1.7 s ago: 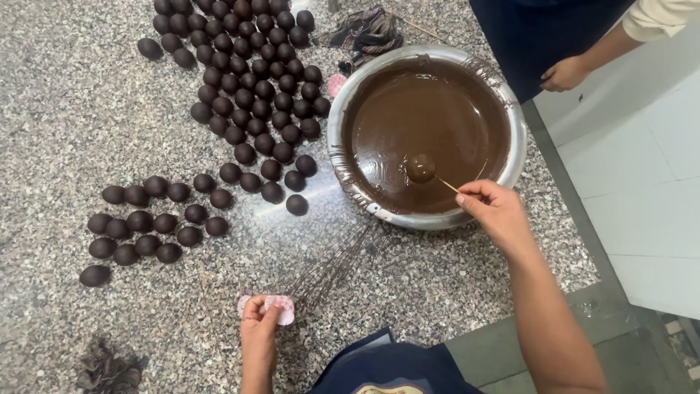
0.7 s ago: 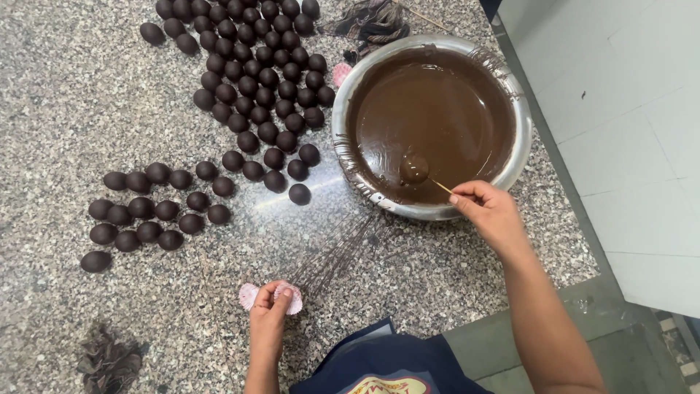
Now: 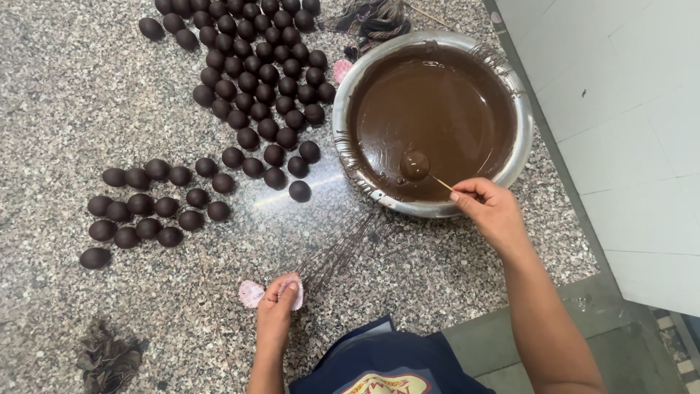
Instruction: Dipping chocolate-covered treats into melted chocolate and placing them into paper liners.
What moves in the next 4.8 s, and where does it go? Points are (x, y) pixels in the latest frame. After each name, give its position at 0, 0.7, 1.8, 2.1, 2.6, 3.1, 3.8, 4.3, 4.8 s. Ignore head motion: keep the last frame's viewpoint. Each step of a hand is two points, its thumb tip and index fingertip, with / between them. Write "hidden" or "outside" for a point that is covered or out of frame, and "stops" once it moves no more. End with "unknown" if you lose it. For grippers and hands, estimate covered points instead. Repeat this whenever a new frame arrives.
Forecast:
wooden skewer: (445, 185) (440, 185) (437, 186) (440, 184) (436, 194) (400, 220) (400, 228) (396, 230) (392, 232)
round chocolate treat: (415, 165) (410, 165) (408, 166) (411, 163) (404, 174) (366, 209) (364, 215) (364, 218) (360, 220)
pink paper liner: (291, 292) (293, 293) (318, 272) (341, 240) (368, 211) (366, 211) (364, 218) stops
left hand: (294, 286)/(296, 276) (294, 286)/(300, 278) (320, 263)/(325, 256) (341, 236)/(347, 226) (344, 193)/(372, 198) (332, 195)/(369, 195) (330, 207)/(363, 202) stops
right hand: (454, 196)/(453, 191) (449, 196)/(447, 193) (446, 196)/(444, 193) (449, 196)/(447, 192) (447, 207)/(444, 202) (413, 231)/(412, 224) (410, 234)/(408, 237) (408, 236)/(407, 240) (403, 238)/(405, 233)

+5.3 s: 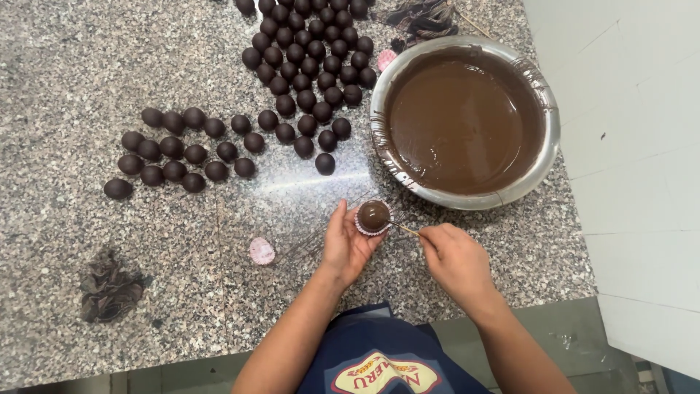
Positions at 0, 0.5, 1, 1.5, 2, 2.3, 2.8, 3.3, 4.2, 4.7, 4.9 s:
wooden skewer: (407, 230) (355, 230) (147, 258) outside outside outside outside outside outside (25, 268) (81, 262)
round chocolate treat: (373, 216) (329, 218) (149, 250) outside outside outside outside outside outside stops
pink paper liner: (373, 219) (332, 220) (156, 251) outside outside outside outside outside outside stops
left hand: (341, 200)/(376, 204) (290, 209)/(326, 205) (89, 255)/(125, 238) outside outside outside outside outside outside outside (50, 288)/(32, 254)
right hand: (422, 239)/(422, 233) (374, 240)/(372, 233) (162, 264)/(162, 256) outside outside outside outside outside outside (36, 285)/(49, 284) (86, 286)/(93, 287)

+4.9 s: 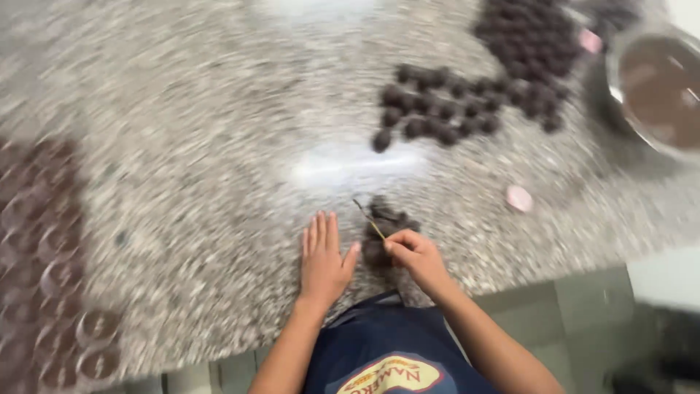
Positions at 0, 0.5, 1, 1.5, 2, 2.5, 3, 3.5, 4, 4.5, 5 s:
wooden skewer: (373, 223) (536, 217) (586, 193) (524, 186) (430, 177) (411, 163) (406, 161) (572, 175) outside (678, 132) (687, 131)
round chocolate treat: (381, 141) (381, 141) (381, 141) (381, 141) (381, 141) (381, 141) (381, 152) (555, 153) (698, 135) (658, 122) (661, 122)
pink paper liner: (520, 198) (520, 198) (520, 198) (520, 198) (520, 198) (520, 198) (520, 198) (520, 198) (572, 194) (559, 207) (563, 203)
dark crumpled rag: (387, 230) (412, 223) (382, 226) (405, 245) (403, 234) stops
left hand: (356, 246)/(329, 213) (406, 232)/(405, 206) (390, 230)/(381, 223) (443, 219)/(432, 202) (397, 164)/(374, 138) (391, 163)/(377, 135) (391, 167)/(381, 138) (495, 189)/(488, 178) (522, 200)/(509, 204) (519, 214)/(514, 216) (524, 209)/(519, 212)
right hand: (390, 246)/(387, 248) (542, 240)/(535, 241) (595, 213)/(585, 211) (541, 203)/(532, 201) (448, 187)/(438, 184) (430, 171)/(421, 167) (417, 167)/(409, 162) (583, 187)/(573, 182) outside (690, 138)/(687, 139) outside/(692, 135)

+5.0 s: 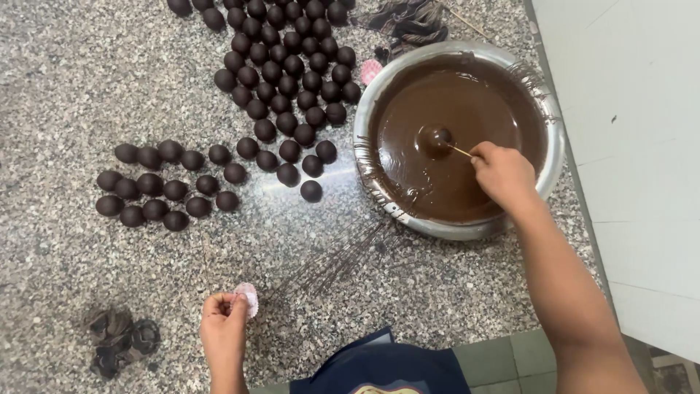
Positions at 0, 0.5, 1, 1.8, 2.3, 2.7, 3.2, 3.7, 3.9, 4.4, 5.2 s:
wooden skewer: (462, 151) (472, 153) (482, 156) (512, 176) (495, 184) (490, 186) (485, 190) (480, 190) stops
round chocolate treat: (437, 139) (455, 136) (459, 136) (487, 140) (475, 155) (467, 157) (461, 162) (456, 164) (456, 164) (458, 163) (453, 165)
pink paper liner: (246, 299) (255, 293) (271, 288) (329, 275) (335, 275) (338, 275) (340, 273) stops
left hand: (241, 296)/(237, 300) (249, 290)/(245, 293) (267, 282)/(265, 271) (329, 263)/(339, 255) (334, 264)/(343, 254) (335, 263)/(345, 253) (339, 266)/(347, 252) (341, 268)/(350, 253) (341, 271)/(350, 253) stops
right hand: (476, 158)/(473, 154) (485, 160)/(486, 161) (495, 167)/(494, 161) (521, 191)/(519, 181) (505, 200)/(504, 191) (499, 200)/(499, 192) (494, 204)/(494, 196) (490, 203)/(490, 196) stops

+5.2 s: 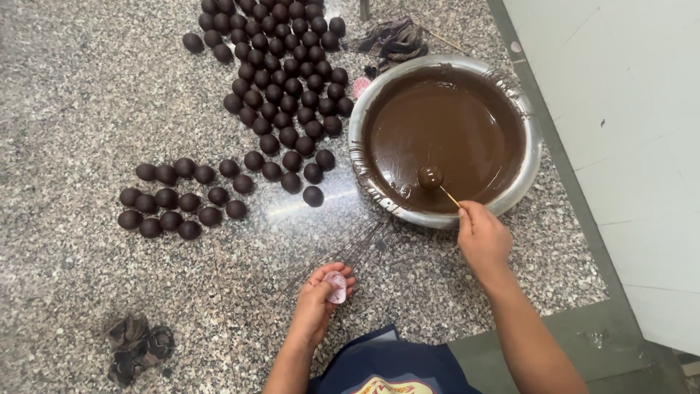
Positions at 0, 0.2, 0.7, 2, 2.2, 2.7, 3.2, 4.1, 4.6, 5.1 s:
wooden skewer: (451, 197) (450, 198) (448, 201) (320, 283) (268, 306) (113, 333) outside outside outside outside
round chocolate treat: (430, 176) (429, 176) (425, 181) (291, 272) (237, 298) (79, 328) outside outside outside outside
pink paper liner: (335, 287) (336, 287) (343, 276) (297, 271) (243, 297) (87, 326) outside outside outside outside
left hand: (335, 285)/(343, 268) (335, 285)/(343, 266) (337, 273)/(347, 259) (262, 261)/(294, 249) (206, 290)/(240, 274) (44, 339)/(77, 316) outside outside outside outside
right hand: (463, 210)/(463, 204) (461, 210)/(461, 202) (458, 214)/(459, 208) (335, 290)/(331, 282) (283, 313)/(279, 304) (121, 342)/(124, 333) outside outside outside outside

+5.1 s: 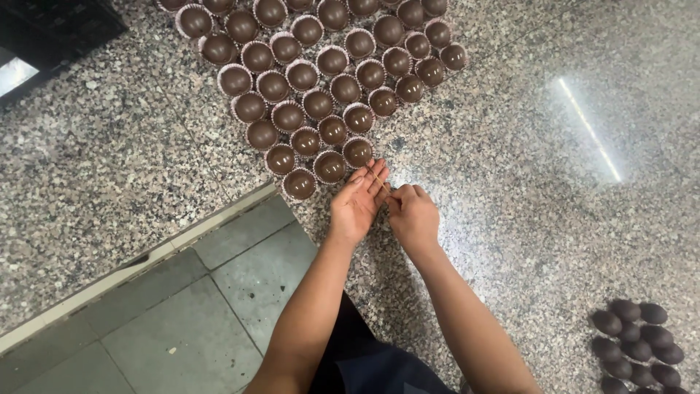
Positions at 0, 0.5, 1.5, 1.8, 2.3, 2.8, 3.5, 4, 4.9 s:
wooden skewer: (380, 181) (385, 185) (417, 216) (506, 308) outside hidden hidden hidden outside
round chocolate treat: (358, 152) (361, 154) (374, 151) hidden hidden hidden hidden hidden hidden
pink paper liner: (358, 153) (361, 155) (373, 152) hidden hidden hidden hidden hidden hidden
left hand: (358, 179)/(372, 162) (360, 179)/(376, 163) (374, 179)/(388, 159) (433, 232)/(435, 202) outside outside outside outside outside
right hand: (390, 199)/(397, 198) (397, 201)/(401, 203) (427, 238)/(431, 238) (505, 348)/(498, 344) outside outside outside outside outside

